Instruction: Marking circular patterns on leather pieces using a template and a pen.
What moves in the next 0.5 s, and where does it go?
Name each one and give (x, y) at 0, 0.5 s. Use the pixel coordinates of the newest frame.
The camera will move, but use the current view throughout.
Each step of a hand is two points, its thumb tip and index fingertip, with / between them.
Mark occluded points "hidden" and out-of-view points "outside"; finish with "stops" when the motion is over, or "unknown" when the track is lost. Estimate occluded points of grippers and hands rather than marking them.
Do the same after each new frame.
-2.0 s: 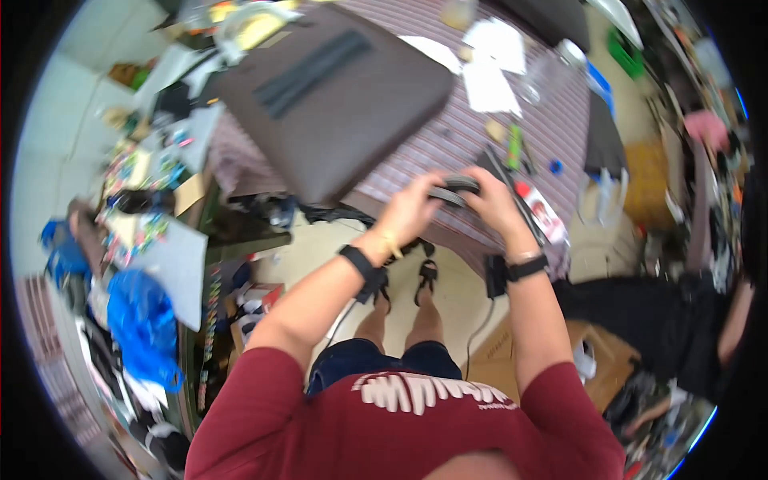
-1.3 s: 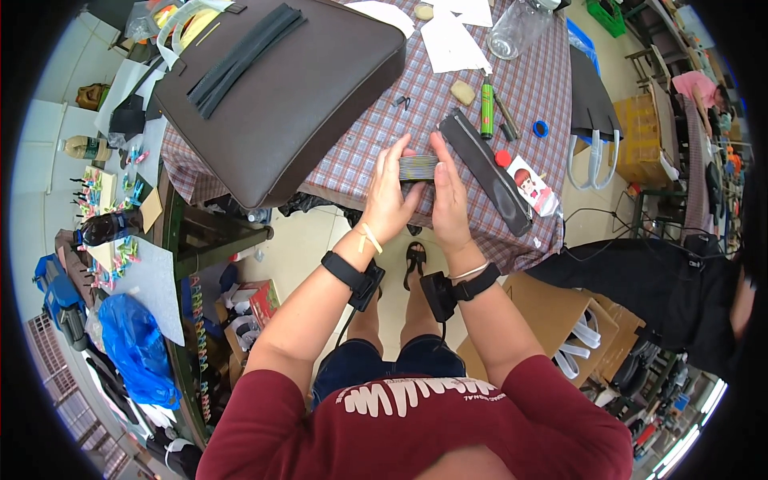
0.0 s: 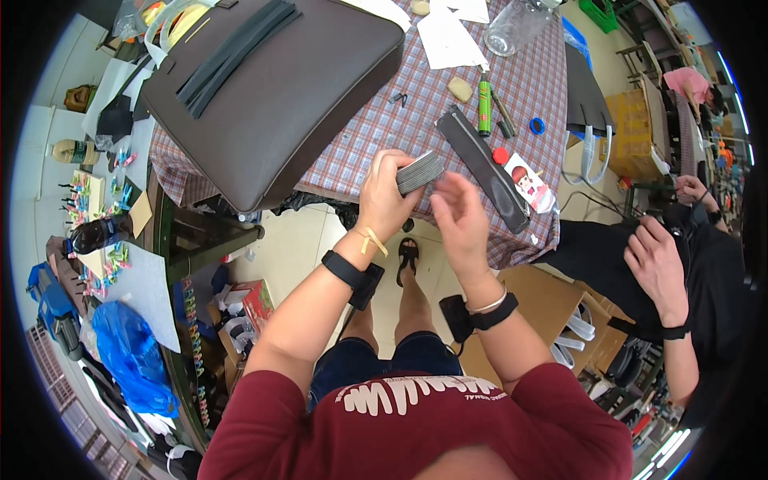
stack of round leather pieces, white backed: (420, 178) (431, 160)
stack of round leather pieces, white backed: (415, 167) (437, 151)
left hand: (420, 183)/(410, 160) (420, 201)/(412, 156)
right hand: (429, 200)/(445, 170) (438, 172)/(445, 141)

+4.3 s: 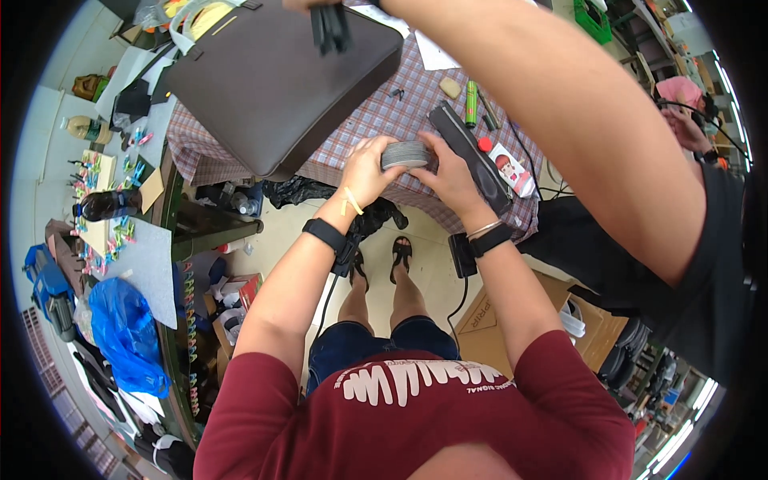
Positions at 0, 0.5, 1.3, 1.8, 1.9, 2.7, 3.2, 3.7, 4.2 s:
stack of round leather pieces, white backed: (406, 160) (401, 162) (399, 163) (389, 141) (379, 141) (368, 145) hidden hidden hidden
stack of round leather pieces, white backed: (406, 149) (403, 150) (405, 151) (404, 159) (431, 145) (420, 124) stops
left hand: (402, 169)/(396, 143) (399, 170)/(389, 145) (397, 173)/(389, 144) (379, 137)/(378, 137) (366, 133)/(369, 137) (363, 145)/(346, 134) (380, 143)/(383, 127) (374, 145)/(378, 116) (364, 148)/(380, 110)
right hand: (415, 169)/(423, 142) (421, 175)/(428, 157) (414, 172)/(426, 159) (421, 165)/(427, 149) (442, 153)/(446, 139) (442, 120)/(450, 120) (423, 141)/(429, 138) (442, 140)/(444, 138) (443, 145)/(445, 140)

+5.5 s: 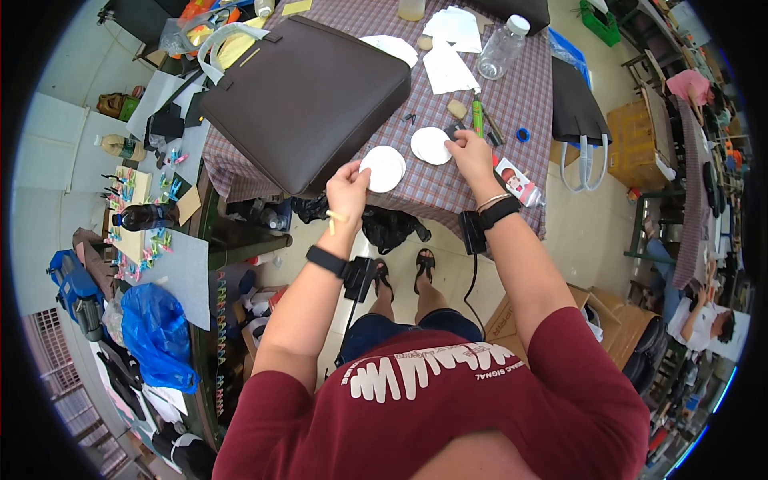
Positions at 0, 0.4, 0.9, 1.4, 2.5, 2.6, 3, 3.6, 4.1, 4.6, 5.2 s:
stack of round leather pieces, white backed: (384, 169) (379, 168) (404, 177) (406, 182) (297, 283) (296, 281) (362, 294) (339, 343) (270, 430) (279, 476) (302, 432)
left hand: (366, 171)/(361, 164) (370, 179)/(356, 161) (396, 187)/(395, 168) (408, 192)/(405, 174) (329, 295)/(278, 240) (325, 295)/(275, 239) (364, 297)/(355, 241) (337, 348)/(336, 306) (272, 416)/(263, 383) (365, 413)/(365, 399) (291, 426)/(282, 384)
right hand: (448, 140)/(454, 136) (388, 171)/(400, 162) (414, 184)/(419, 166) (411, 199)/(423, 169) (320, 259)/(298, 267) (322, 256)/(303, 264) (386, 312)/(331, 268) (363, 357)/(303, 345) (298, 416)/(245, 425) (295, 459)/(265, 471) (318, 426)/(271, 430)

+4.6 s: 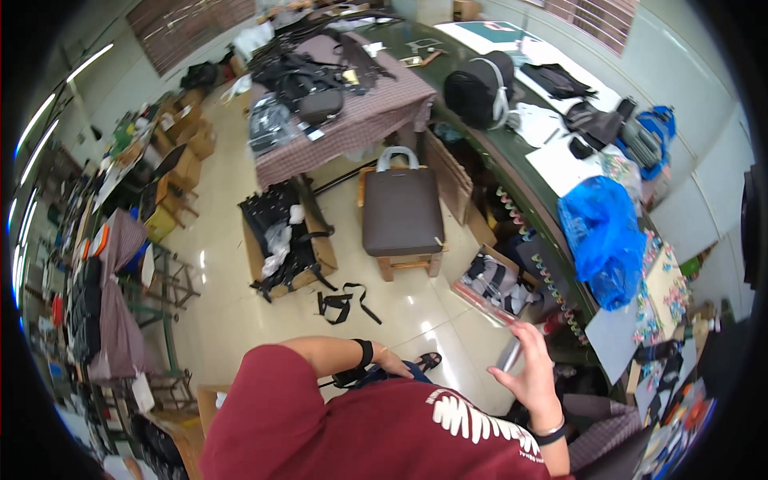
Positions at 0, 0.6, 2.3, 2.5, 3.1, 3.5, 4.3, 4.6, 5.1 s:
stack of round leather pieces, white backed: (510, 354) (536, 461) (638, 405) (629, 411) (626, 425) stops
left hand: (415, 379)/(413, 370) (551, 464)/(558, 456) (643, 410)/(645, 401) (634, 416)/(640, 402) (621, 437)/(640, 421) stops
right hand: (495, 371)/(518, 329) (526, 468)/(568, 462) (656, 448)/(657, 445) (663, 429)/(663, 428) (668, 426)/(675, 430) (669, 420)/(670, 413) (662, 423)/(659, 423) (671, 408)/(665, 414) unknown

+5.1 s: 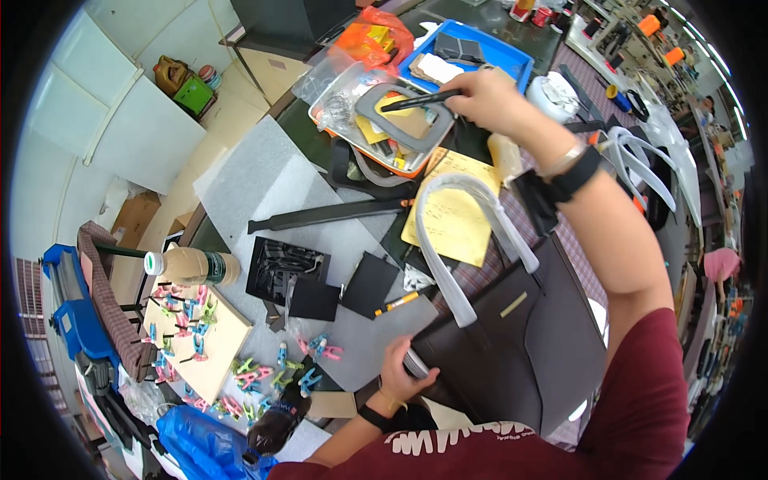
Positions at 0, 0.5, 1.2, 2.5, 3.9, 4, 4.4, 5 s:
stack of round leather pieces, white backed: (415, 362) (430, 454) (561, 467) (570, 424) stops
black marker pen: (422, 100) (674, 402) outside (575, 474) (574, 435) stops
white round piece with a curved mark: hidden hidden hidden hidden (567, 420) (569, 421) (550, 422) (559, 428)
left hand: (437, 369)/(409, 340) (413, 468)/(407, 395) (566, 455)/(574, 445) outside/(546, 479) (556, 432)/(572, 408) (557, 432)/(572, 408) (538, 430)/(550, 408) (544, 438)/(559, 416)

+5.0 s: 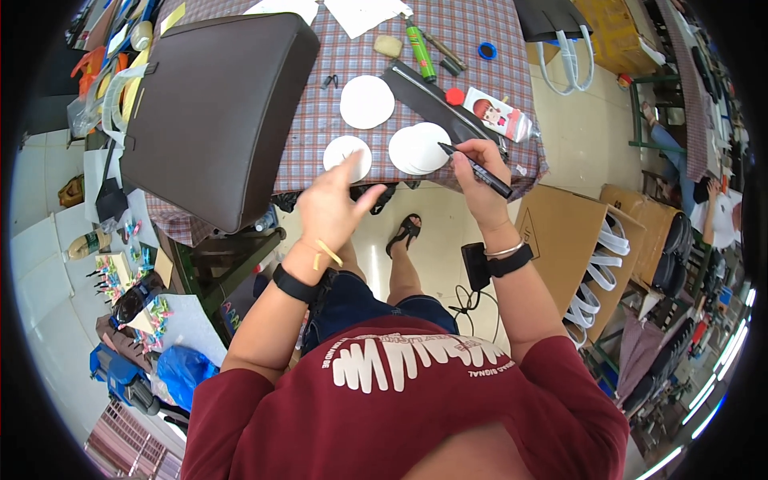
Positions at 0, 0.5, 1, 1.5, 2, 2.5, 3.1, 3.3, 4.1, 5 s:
black marker pen: (478, 170) (466, 166) (506, 168) (459, 169) (455, 173) (491, 164) (467, 164) (458, 173) (451, 169) (472, 173)
white round piece with a cross mark: hidden (426, 146) (429, 150) (323, 152) (323, 152) (323, 152) hidden hidden hidden hidden
white round piece with a cross mark: hidden hidden hidden (425, 148) (425, 148) (424, 143) (317, 149) (317, 149) hidden hidden
white round piece with a line mark: hidden hidden hidden hidden hidden hidden hidden hidden (419, 150) (329, 146)
left hand: (380, 191)/(353, 142) (427, 176)/(411, 128) (427, 180)/(406, 131) (385, 184)/(354, 130) (421, 173)/(408, 125) (427, 175)/(400, 120) (424, 176)/(411, 129) (424, 174)/(413, 130) (413, 181)/(397, 126) (348, 172)/(304, 133)
right hand: (452, 158)/(458, 150) (447, 152)/(454, 146) (477, 146)/(484, 138) (436, 157)/(445, 153) (433, 162)/(442, 159) (473, 149)/(482, 134) (442, 153)/(449, 147) (438, 162)/(443, 158) (430, 159)/(436, 153) (450, 163)/(457, 149)

